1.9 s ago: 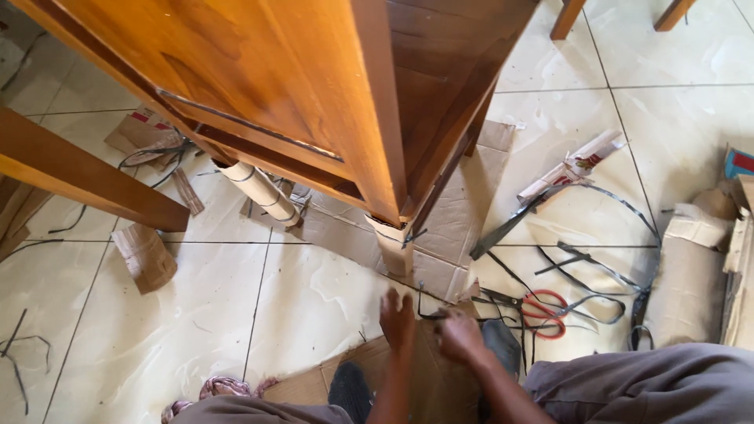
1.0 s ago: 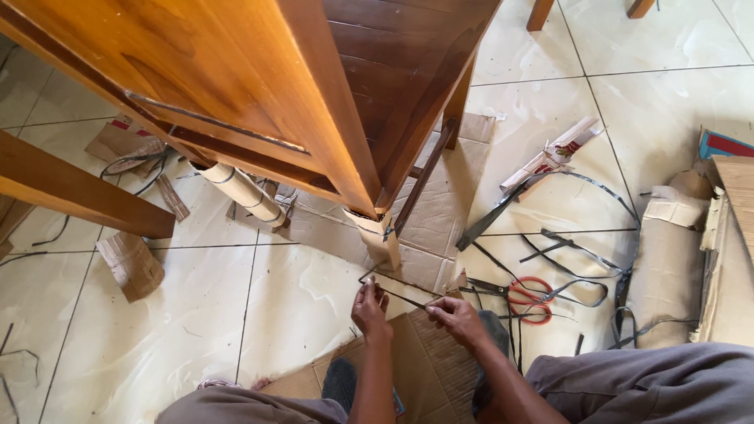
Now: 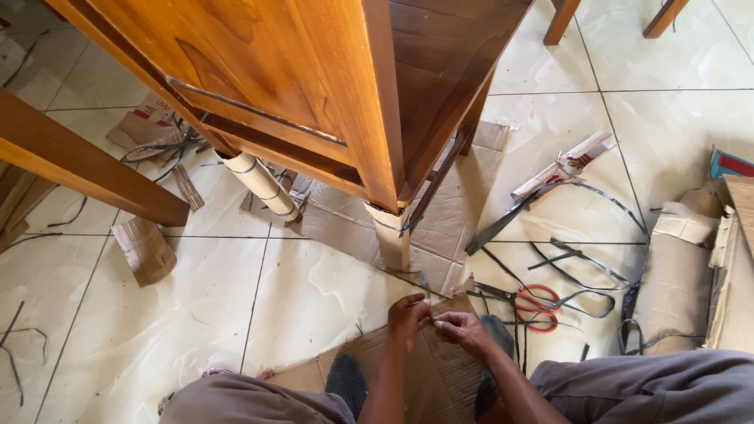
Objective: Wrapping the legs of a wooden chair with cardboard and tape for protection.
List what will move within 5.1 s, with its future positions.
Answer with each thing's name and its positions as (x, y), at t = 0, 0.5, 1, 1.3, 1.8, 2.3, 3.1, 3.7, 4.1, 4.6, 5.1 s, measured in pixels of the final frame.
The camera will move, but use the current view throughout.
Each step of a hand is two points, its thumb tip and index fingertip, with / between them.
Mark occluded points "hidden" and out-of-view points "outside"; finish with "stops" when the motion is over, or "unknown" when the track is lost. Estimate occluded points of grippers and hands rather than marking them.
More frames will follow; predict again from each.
short black plastic tie strip: (426, 299) (415, 291) (437, 305) (442, 311) (446, 312) (446, 312) (417, 310) (429, 291) (435, 297) (425, 294) (463, 276)
left hand: (426, 304)/(425, 296) (420, 300)/(420, 296) (441, 315)/(437, 317) (441, 314)/(438, 315) (435, 307)/(433, 309) (435, 302)/(438, 309) (397, 281)/(405, 282) (401, 279)/(406, 280) (406, 252)/(344, 239) (378, 265)/(381, 280) (396, 290)/(362, 266)
right hand: (438, 324)/(433, 327) (435, 339)/(439, 342) (444, 307)/(439, 306) (442, 309)/(441, 311) (449, 303)/(450, 304) (444, 310)/(444, 310) (434, 334)/(440, 342) (451, 297)/(442, 305) (459, 308)/(452, 316) (455, 310)/(448, 319) (466, 281)/(467, 283)

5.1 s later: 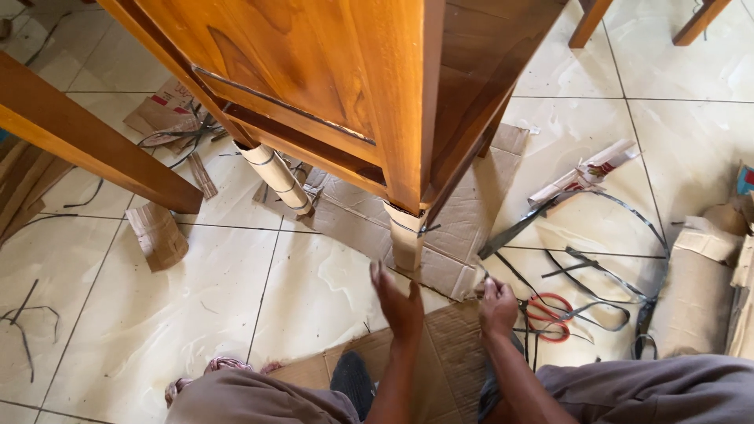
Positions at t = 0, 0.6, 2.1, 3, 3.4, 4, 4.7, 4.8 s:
short black plastic tie strip: (481, 273) (431, 252) (410, 262) (408, 261) (409, 259) (408, 261) stops
left hand: (413, 284)/(380, 258) (423, 251)/(400, 230) (369, 238)/(374, 235) (398, 256)/(401, 261) (405, 256)/(404, 265) (409, 258)/(407, 267) (403, 264)/(403, 269) (404, 264)/(404, 268)
right hand: (484, 278)/(484, 280) (420, 249)/(419, 229) (407, 254)/(427, 240) (419, 263)/(416, 262) (413, 275)/(413, 275) (409, 285)/(407, 276) (412, 288)/(409, 278) (415, 272)/(414, 264)

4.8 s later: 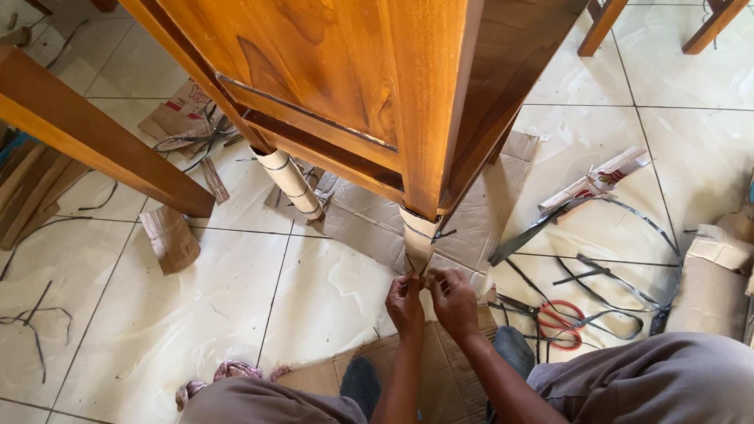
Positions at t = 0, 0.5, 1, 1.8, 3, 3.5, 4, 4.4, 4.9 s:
right hand: (431, 281)/(429, 273) (419, 267)/(419, 265) (418, 264)/(418, 264) (424, 272)/(428, 270) (433, 285)/(431, 277) (436, 287)/(429, 281) (434, 269)/(432, 273) stops

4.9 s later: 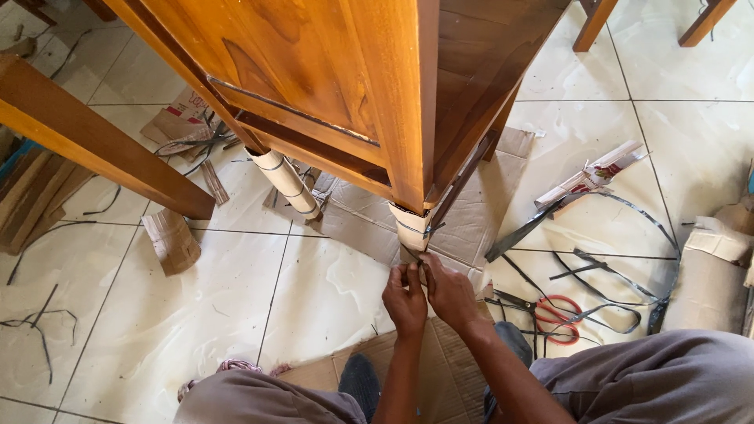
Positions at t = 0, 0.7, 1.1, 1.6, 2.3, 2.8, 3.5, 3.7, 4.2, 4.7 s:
left hand: (411, 265)/(414, 275) (406, 260)/(410, 274) (411, 259)/(415, 261) (422, 272)/(419, 258) (416, 270)/(420, 269) (415, 271)/(419, 271) (412, 268)/(420, 271) (413, 269)/(423, 272) (413, 270)/(422, 269) (405, 258)/(408, 257)
right hand: (425, 268)/(420, 258) (425, 268)/(427, 268) (426, 261)/(426, 265) (426, 265)/(428, 265) (426, 268)/(426, 268) (438, 255)/(432, 254) (449, 232)/(444, 235) (441, 238)/(438, 237) (436, 233)/(440, 233) (438, 243)/(440, 246)

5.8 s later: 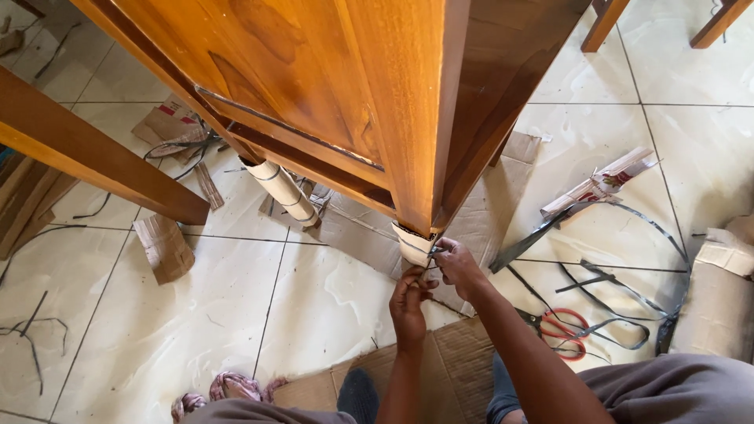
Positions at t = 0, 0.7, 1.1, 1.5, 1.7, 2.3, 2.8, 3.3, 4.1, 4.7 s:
left hand: (417, 285)/(423, 273) (418, 285)/(427, 286) (414, 283)/(418, 286) (425, 285)/(420, 279) (421, 283)/(409, 287) (425, 286)/(424, 279) stops
right hand: (432, 253)/(429, 251) (435, 248)/(432, 248) (441, 252)/(435, 254) (442, 270)/(451, 256) (438, 273)/(447, 261) (434, 290)/(433, 283) (438, 290)/(436, 294) (434, 289)/(429, 288) (432, 283)/(427, 278) (431, 281)/(426, 278)

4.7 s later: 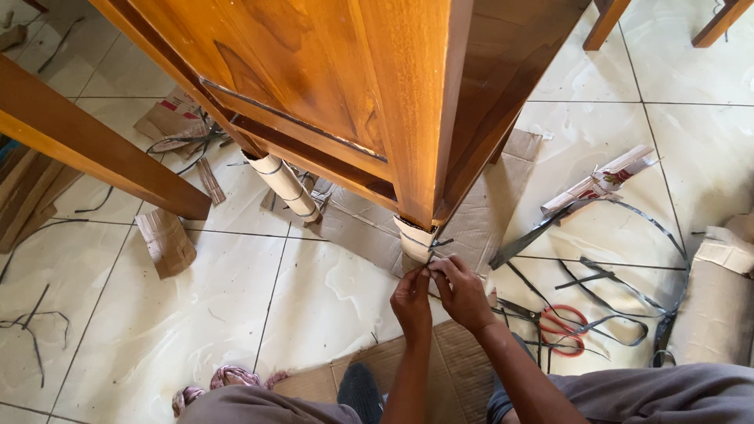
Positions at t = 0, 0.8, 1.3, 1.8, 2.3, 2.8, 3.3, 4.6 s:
short black plastic tie strip: (425, 266) (426, 266) (427, 267) (429, 267) (429, 266) (441, 258) (431, 261) (431, 261)
left hand: (425, 274)/(427, 270) (424, 273)/(426, 271) (416, 272)/(418, 268) (415, 271)/(416, 268) (417, 272)/(418, 268) (443, 269)/(401, 248) (437, 258)/(403, 240) (483, 317)/(485, 310)
right hand: (435, 273)/(429, 270) (436, 273)/(433, 269) (439, 269)/(438, 266) (446, 264)/(446, 267) (454, 257)/(452, 261) (475, 260)/(472, 263) (479, 285)/(476, 288) (549, 308)/(548, 314)

